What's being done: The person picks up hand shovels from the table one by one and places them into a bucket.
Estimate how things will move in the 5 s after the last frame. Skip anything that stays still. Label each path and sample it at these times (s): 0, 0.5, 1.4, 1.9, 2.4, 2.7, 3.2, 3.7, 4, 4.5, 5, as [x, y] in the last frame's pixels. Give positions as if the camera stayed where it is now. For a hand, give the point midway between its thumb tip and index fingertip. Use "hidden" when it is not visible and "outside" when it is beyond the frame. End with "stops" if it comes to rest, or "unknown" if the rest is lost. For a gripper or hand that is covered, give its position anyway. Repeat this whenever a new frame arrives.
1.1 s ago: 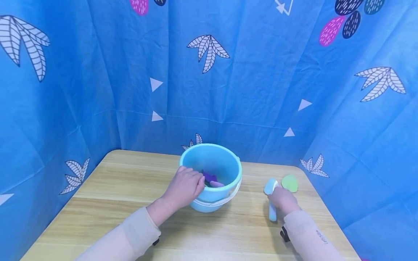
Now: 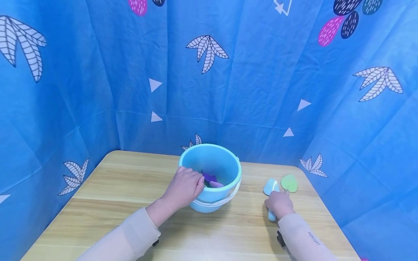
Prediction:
light blue hand shovel: [272, 199] [271, 199] [271, 198] [272, 195] [272, 193] [273, 192] [274, 190] [274, 185] [274, 184] [275, 179] [273, 176]
right hand: [268, 205] [268, 205] [268, 202] [270, 200] [273, 197] [272, 196] [276, 199] [274, 190] [275, 190] [274, 185] [272, 182]

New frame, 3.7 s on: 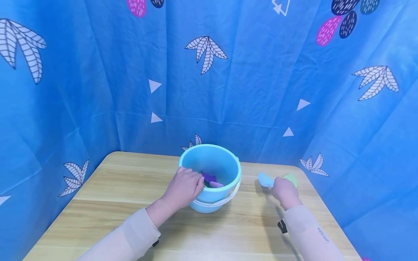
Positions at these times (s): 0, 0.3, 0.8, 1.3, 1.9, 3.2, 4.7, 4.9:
light blue hand shovel: [274, 185] [274, 183] [274, 179] [272, 176] [271, 173] [267, 168] [250, 164] [247, 164]
right hand: [274, 190] [275, 190] [274, 185] [272, 182] [270, 179] [264, 175] [252, 170] [250, 170]

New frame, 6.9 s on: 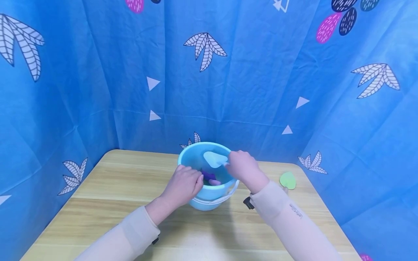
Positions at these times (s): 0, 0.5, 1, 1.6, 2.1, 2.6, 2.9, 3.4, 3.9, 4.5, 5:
light blue hand shovel: [225, 163] [223, 163] [221, 163] [217, 165] [216, 168] [215, 169] [215, 171] [214, 171] [214, 172] [213, 176] [213, 176]
right hand: [226, 167] [224, 166] [220, 165] [217, 167] [216, 169] [212, 172] [212, 172] [212, 174] [211, 178] stops

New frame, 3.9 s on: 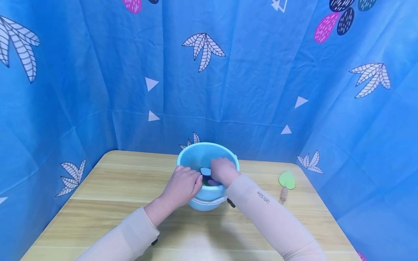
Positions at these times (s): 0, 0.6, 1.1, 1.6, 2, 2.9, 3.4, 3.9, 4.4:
right hand: [210, 178] [210, 180] [210, 180] [210, 181] [211, 179] [214, 170] [217, 166] [223, 164] [229, 164]

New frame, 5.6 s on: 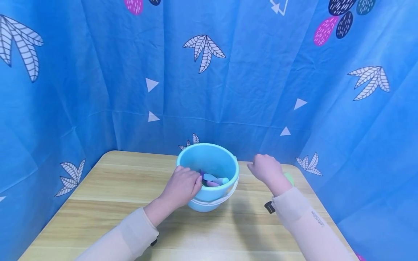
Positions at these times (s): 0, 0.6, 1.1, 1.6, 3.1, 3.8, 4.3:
right hand: [250, 169] [258, 172] [265, 175] [271, 179] [278, 190] [279, 192] [280, 194]

